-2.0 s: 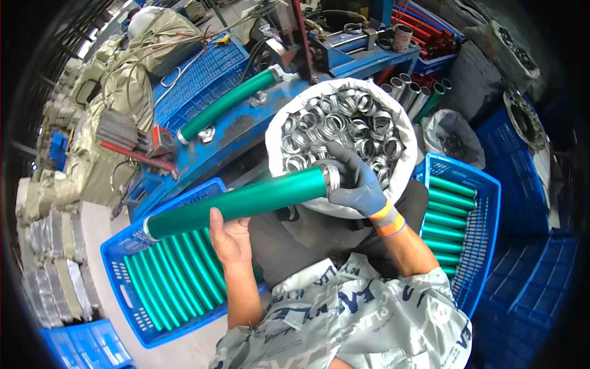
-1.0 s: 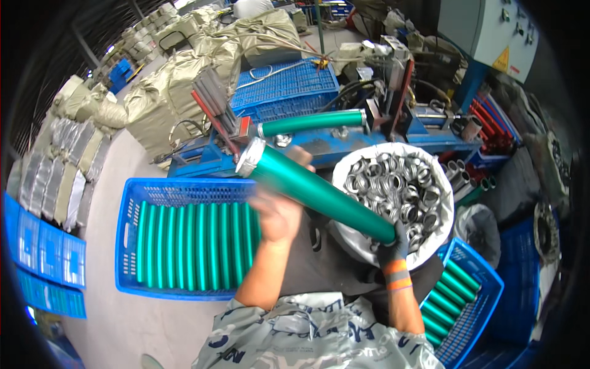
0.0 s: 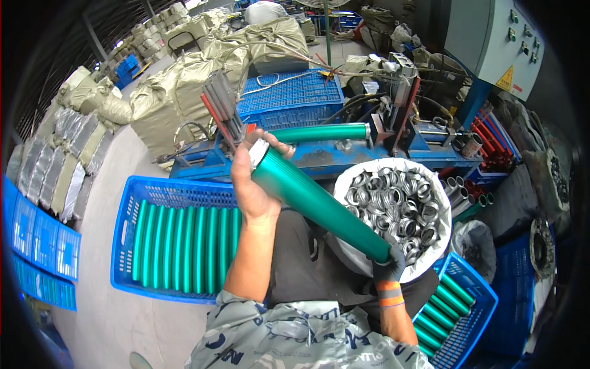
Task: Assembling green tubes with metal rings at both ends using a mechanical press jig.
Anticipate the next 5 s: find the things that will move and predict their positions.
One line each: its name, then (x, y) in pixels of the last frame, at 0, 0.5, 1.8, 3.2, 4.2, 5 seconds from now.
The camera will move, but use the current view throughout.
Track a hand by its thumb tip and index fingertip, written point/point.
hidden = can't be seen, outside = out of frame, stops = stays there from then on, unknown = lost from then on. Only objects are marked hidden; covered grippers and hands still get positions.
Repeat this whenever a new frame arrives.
green tube: (323, 205) (383, 196) (313, 220) (304, 245) (305, 247) (307, 229)
threaded metal ring: (258, 153) (234, 159) (236, 173) (277, 194) (261, 196) (219, 206)
threaded metal ring: hidden (390, 264) hidden hidden hidden (379, 243)
left hand: (227, 154)/(261, 132) (197, 159)/(246, 128) (212, 164)/(236, 153) (261, 195)/(278, 178) (262, 199)/(273, 173) (277, 218)/(287, 214)
right hand: (400, 246)/(387, 236) (404, 245)/(390, 245) (402, 261)/(401, 246) (344, 286)/(336, 293) (351, 280)/(338, 289) (365, 245)/(391, 218)

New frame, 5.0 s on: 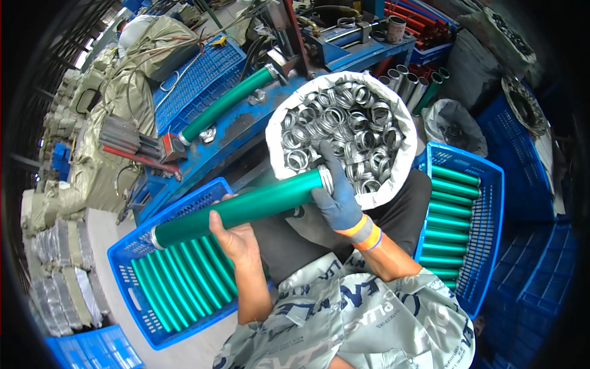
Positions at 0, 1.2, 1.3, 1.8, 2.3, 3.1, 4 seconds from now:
green tube: (242, 208) (189, 209) (192, 201) (221, 98) (225, 101) (215, 104) (226, 101)
green tube: (226, 101) (225, 103) (233, 93) (379, 32) (424, 102) (472, 233) (454, 198)
threaded metal ring: (156, 238) (153, 256) (154, 247) (171, 145) (182, 140) hidden (184, 138)
threaded metal ring: (325, 180) (227, 160) (231, 152) (275, 58) (273, 69) hidden hidden
left hand: (211, 214)/(220, 203) (189, 226)/(194, 214) (190, 218)/(196, 207) (212, 104)/(220, 106) (219, 99)/(230, 106) (204, 105)/(222, 113) (214, 221)/(200, 225)
right hand: (310, 190)/(325, 146) (239, 91)/(227, 74) (250, 88)/(241, 70) (368, 73)/(364, 62) (422, 138)/(409, 123) (467, 233)/(465, 234) (448, 182)/(445, 184)

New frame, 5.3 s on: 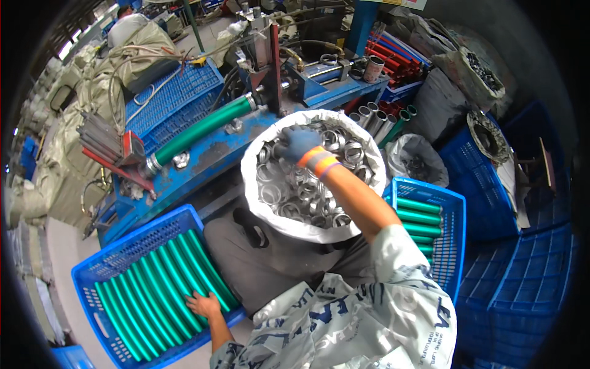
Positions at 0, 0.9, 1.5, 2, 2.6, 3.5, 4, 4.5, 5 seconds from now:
green tube: hidden hidden (151, 301) (153, 290) (236, 215) (244, 235) (203, 239) (216, 234) (223, 243)
threaded metal ring: hidden hidden (307, 175) (309, 175) (320, 189) (317, 196) (124, 200) (149, 292) (142, 285)
threaded metal ring: hidden hidden (308, 201) (308, 200) (347, 197) (334, 213) (331, 202) (309, 197) (309, 205)
left hand: (211, 294)/(194, 292) (212, 285)/(196, 284) (156, 301)/(148, 312) (167, 297)/(155, 303) (225, 249)/(211, 225) (236, 252)/(237, 222) (232, 251)/(216, 232) (190, 255)/(200, 235) (203, 256)/(205, 237)
right hand: (278, 148)/(288, 138) (265, 165)/(269, 147) (311, 198)/(310, 185) (315, 198)/(314, 185) (340, 184)/(315, 182) (321, 210)/(315, 186) (328, 203)/(321, 206) (321, 203)/(312, 185) (313, 216)/(307, 189)

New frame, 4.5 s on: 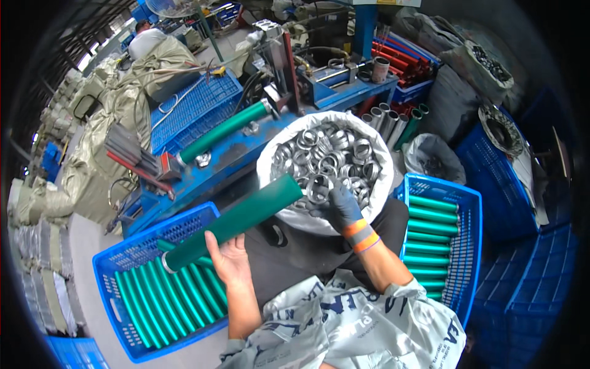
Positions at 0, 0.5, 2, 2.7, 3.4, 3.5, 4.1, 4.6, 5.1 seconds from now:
green tube: (224, 130) (224, 130) (334, 55) (387, 116) (446, 259) (450, 257) (419, 251) (427, 248) (438, 244)
green tube: (235, 220) (239, 223) (224, 137) (227, 129) (231, 130) (242, 128) (228, 130) stops
threaded metal ring: (181, 160) (181, 160) hidden (360, 206) (408, 257) (411, 255) hidden hidden hidden
threaded metal ring: (267, 106) (267, 106) outside (406, 34) (486, 258) (486, 257) hidden hidden hidden
threaded metal ring: (168, 263) (162, 254) (171, 171) (185, 160) hidden hidden hidden (184, 158) (184, 158)
threaded metal ring: (320, 188) (319, 194) (283, 111) (273, 103) hidden hidden hidden (272, 106) (272, 106)
left hand: (209, 233)/(220, 218) (219, 233)/(224, 219) (221, 146)/(224, 144) (224, 126)/(232, 134) (220, 127)/(229, 136) (233, 137)/(237, 144) (200, 247)/(194, 260) (230, 263)/(216, 272) (214, 251)/(217, 252)
right hand: (330, 192)/(324, 178) (322, 204)/(317, 180) (337, 103)/(337, 88) (399, 161)/(379, 156) (441, 251)/(439, 256) (439, 256)/(439, 258) (398, 248)/(398, 251) (409, 178)/(409, 171) (300, 216)/(299, 205)

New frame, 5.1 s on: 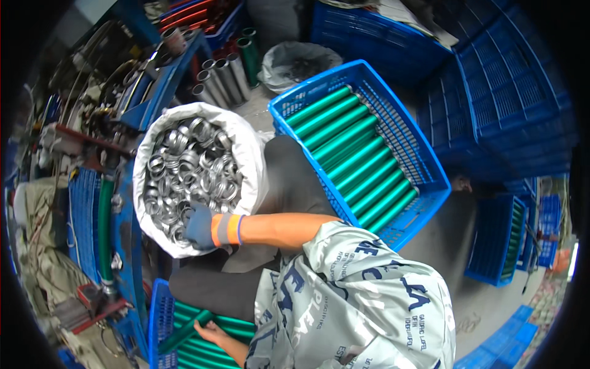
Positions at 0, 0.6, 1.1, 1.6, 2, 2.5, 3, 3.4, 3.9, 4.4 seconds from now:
green tube: (186, 331) (159, 271) (179, 300) (180, 305) (182, 298) (162, 328) (170, 306) (169, 302) (150, 314) (149, 317)
threaded metal ring: (109, 282) (109, 282) (109, 282) (109, 282) (109, 282) (109, 282) (109, 282) (109, 282) (109, 282) (106, 270)
threaded metal ring: hidden (197, 203) (190, 217) (186, 235) (184, 230) outside (154, 366) (157, 363) outside outside
threaded metal ring: hidden hidden hidden hidden hidden (196, 220) (189, 236) (180, 235) (131, 258) (137, 256)
left hand: (194, 319)/(197, 316) (172, 304)/(146, 294) (187, 319)/(164, 304) (193, 320)/(169, 304) (194, 313)/(169, 298) (163, 333)/(148, 322) (166, 320)/(162, 305) (165, 316)/(162, 301) (153, 333)/(151, 315) (156, 341)/(151, 329)
right hand: (202, 243)/(193, 235) (204, 175)/(179, 186) (186, 197)/(174, 192) (188, 255)/(166, 220) (185, 244)/(163, 212) (210, 230)/(199, 222) (187, 250)/(166, 216) (179, 250)/(161, 211) (133, 271)/(115, 235) (105, 214)/(90, 207)

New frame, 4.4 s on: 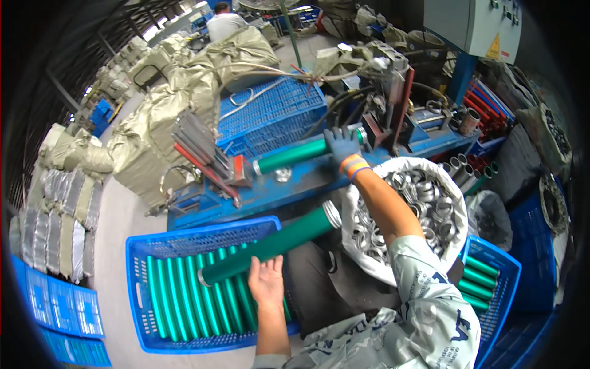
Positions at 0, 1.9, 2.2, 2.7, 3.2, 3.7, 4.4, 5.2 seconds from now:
green tube: (307, 151) (506, 296) (458, 340) (452, 321) (455, 304) (461, 294) hidden hidden
green tube: (269, 246) (269, 149) (289, 147) (302, 154) (294, 153) stops
green tube: hidden hidden hidden hidden hidden hidden (226, 294) (263, 252)
threaded metal ring: (256, 168) (463, 310) (423, 341) hidden hidden hidden hidden hidden
threaded metal ring: (361, 136) (547, 275) (492, 336) hidden hidden hidden hidden hidden
threaded metal ring: (203, 278) hidden hidden hidden hidden hidden (244, 181) (244, 181)
threaded metal ring: (332, 215) hidden hidden hidden hidden hidden (350, 145) (350, 145)
left hand: (247, 263)/(254, 252) (283, 150)/(280, 145) (302, 163)/(299, 167) (305, 193)/(302, 188) (280, 241)/(276, 240) (267, 256)/(260, 254) (237, 292)/(219, 293) (274, 278)/(257, 260)
right hand: (322, 152)/(319, 132) (494, 298)/(492, 294) (455, 337)/(446, 346) (444, 310)/(436, 318) (493, 298)/(492, 300) (494, 285)/(502, 285) (409, 239)/(415, 223) (434, 224)/(413, 220)

